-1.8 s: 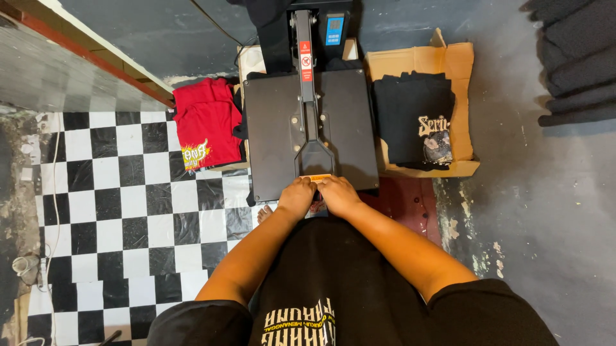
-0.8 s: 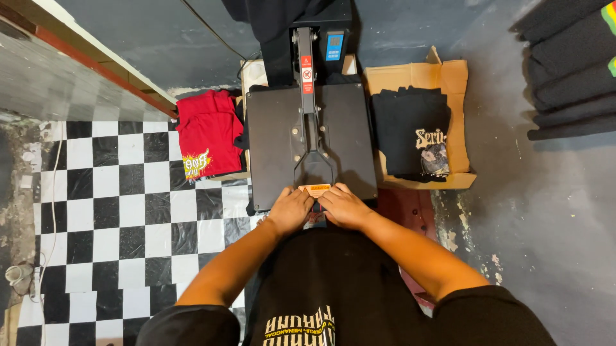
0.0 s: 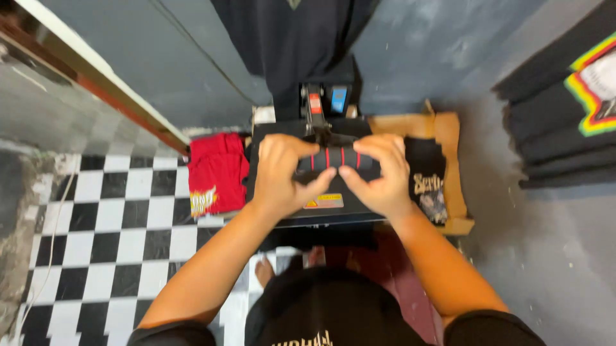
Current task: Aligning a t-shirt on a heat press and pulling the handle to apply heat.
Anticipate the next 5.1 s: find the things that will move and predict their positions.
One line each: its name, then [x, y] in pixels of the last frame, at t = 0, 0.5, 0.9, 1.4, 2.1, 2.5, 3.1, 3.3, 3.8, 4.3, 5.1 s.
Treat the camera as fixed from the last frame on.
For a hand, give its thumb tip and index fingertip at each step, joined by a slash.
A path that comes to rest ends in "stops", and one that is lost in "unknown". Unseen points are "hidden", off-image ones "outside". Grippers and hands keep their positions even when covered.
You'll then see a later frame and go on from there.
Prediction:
heat press upper plate with handle: [320, 175] [311, 164] [320, 167] stops
black t-shirt with white portrait print: [318, 236] [318, 236] [318, 236] [318, 236] [310, 200] [313, 194] [313, 204] [314, 218] [312, 235] [311, 229] [311, 205]
left hand: [332, 171]/[319, 149] [311, 95]/[289, 73] [311, 100]/[278, 52] [327, 185]/[295, 146] [305, 235]/[297, 214] [252, 224]/[242, 220] [251, 236]/[245, 239] [251, 267]/[245, 269] [296, 244]/[290, 223] [252, 260]/[236, 240] [254, 226]/[244, 221]
right hand: [341, 167]/[353, 145] [319, 89]/[329, 66] [325, 92]/[346, 53] [361, 175]/[385, 149] [324, 242]/[322, 219] [370, 224]/[380, 218] [374, 237]/[384, 233] [376, 265]/[385, 262] [337, 243]/[343, 222] [369, 253]/[390, 234] [375, 225]/[382, 213]

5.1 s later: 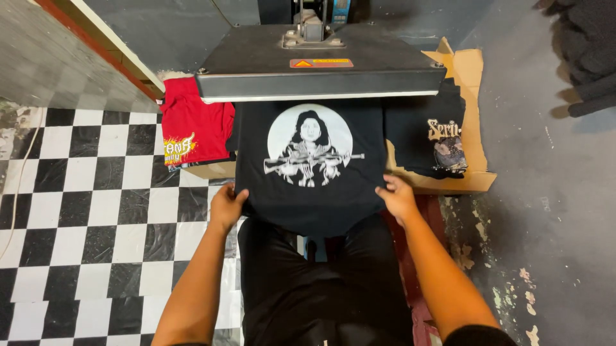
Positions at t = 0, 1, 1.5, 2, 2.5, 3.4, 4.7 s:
heat press upper plate with handle: [320, 60] [320, 60] [320, 60] [320, 60] [320, 60] [320, 60] [316, 77]
black t-shirt with white portrait print: [310, 159] [309, 144] [309, 142] [308, 122] [315, 27] stops
left hand: [249, 192]/[239, 187] [248, 190]/[232, 170] [273, 199]/[279, 171] [306, 213]/[301, 190] [308, 215]/[302, 192] [327, 31]/outside [315, 149]/[318, 130]
right hand: [377, 189]/[384, 177] [368, 180]/[376, 171] [346, 194]/[349, 174] [329, 204]/[331, 187] [323, 207]/[322, 187] [347, 25]/outside [351, 135]/[344, 123]

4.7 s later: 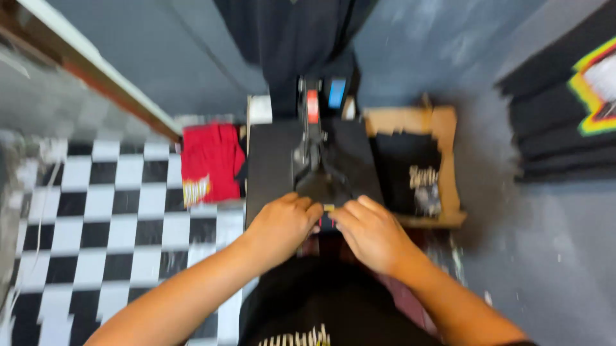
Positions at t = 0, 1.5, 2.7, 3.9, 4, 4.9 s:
heat press upper plate with handle: [313, 168] [312, 172] [313, 168] [315, 145] [323, 148] [323, 148]
left hand: [312, 225]/[315, 211] [308, 230]/[310, 228] [311, 238]/[310, 226] [303, 76]/[290, 47] [304, 79]/[285, 41] [309, 229]/[294, 213]
right hand: [337, 224]/[332, 215] [318, 232]/[319, 228] [325, 240]/[324, 227] [312, 69]/[320, 38] [316, 75]/[327, 37] [338, 226]/[355, 209]

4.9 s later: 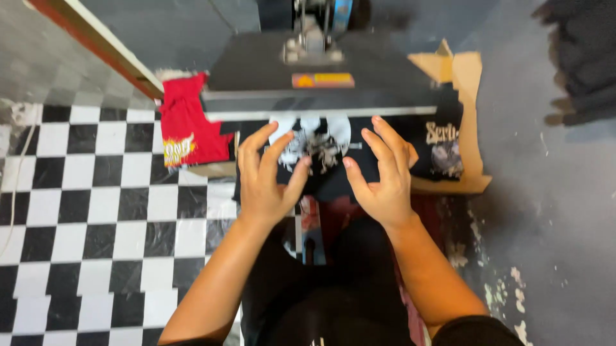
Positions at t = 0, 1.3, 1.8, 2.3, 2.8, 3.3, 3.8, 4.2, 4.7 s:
black t-shirt with white portrait print: [313, 154] [314, 150] [313, 150] [313, 155] [314, 176] stops
left hand: [310, 158]/[293, 134] [238, 183]/[235, 186] [247, 179]/[240, 179] [247, 198]/[240, 201] [249, 217]/[228, 210] [292, 213]/[283, 191] [309, 214]/[305, 192] [258, 208]/[245, 188] [250, 209]/[235, 198]
right hand: [343, 155]/[363, 129] [385, 178]/[390, 178] [375, 179]/[382, 179] [378, 199]/[385, 196] [379, 220]/[391, 209] [342, 214]/[347, 191] [331, 213]/[334, 189] [371, 214]/[383, 198] [371, 213]/[384, 198]

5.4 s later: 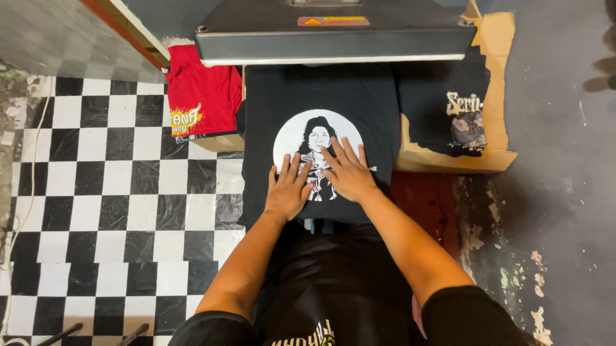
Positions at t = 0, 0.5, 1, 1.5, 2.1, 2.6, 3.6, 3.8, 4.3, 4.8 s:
black t-shirt with white portrait print: [320, 146] [317, 145] [317, 145] [319, 150] [322, 150] [324, 147] [316, 157] [310, 159] [299, 156] [303, 158]
left hand: [313, 185]/[310, 163] [247, 168]/[243, 174] [235, 172]/[235, 175] [221, 160]/[222, 165] [208, 137]/[205, 137] [173, 112]/[173, 114] [165, 127]/[167, 137] [157, 129]/[156, 139] [139, 133]/[152, 144] [142, 133]/[141, 137]
right hand: [323, 172]/[323, 149] [391, 171]/[392, 174] [401, 172]/[403, 172] [416, 157]/[416, 157] [451, 136]/[452, 127] [500, 104]/[503, 100] [465, 122]/[472, 119] [455, 122]/[464, 119] [417, 120]/[424, 114] [440, 122]/[440, 119]

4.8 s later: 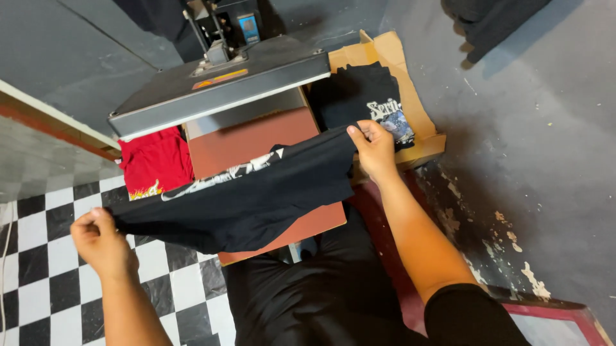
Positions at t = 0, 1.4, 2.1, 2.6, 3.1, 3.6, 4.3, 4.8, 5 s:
black t-shirt with white portrait print: [252, 194] [221, 195] [219, 200] [222, 199] [228, 198] [229, 192] [242, 190] [256, 197] [259, 204]
left hand: [98, 210]/[98, 214] [91, 216]/[63, 209] [75, 230]/[64, 229] [80, 230]/[71, 229] [80, 236]/[71, 237] [98, 218]/[95, 224] [129, 205]/[124, 210] [227, 182]/[221, 180] [249, 174]/[243, 169]
right hand: [352, 132]/[352, 130] [309, 123]/[309, 109] [319, 126]/[319, 118] [311, 126]/[312, 119] [310, 124]/[310, 117] [308, 122]/[308, 118] [308, 120]/[310, 116] [264, 164]/[269, 154] [249, 172]/[251, 161]

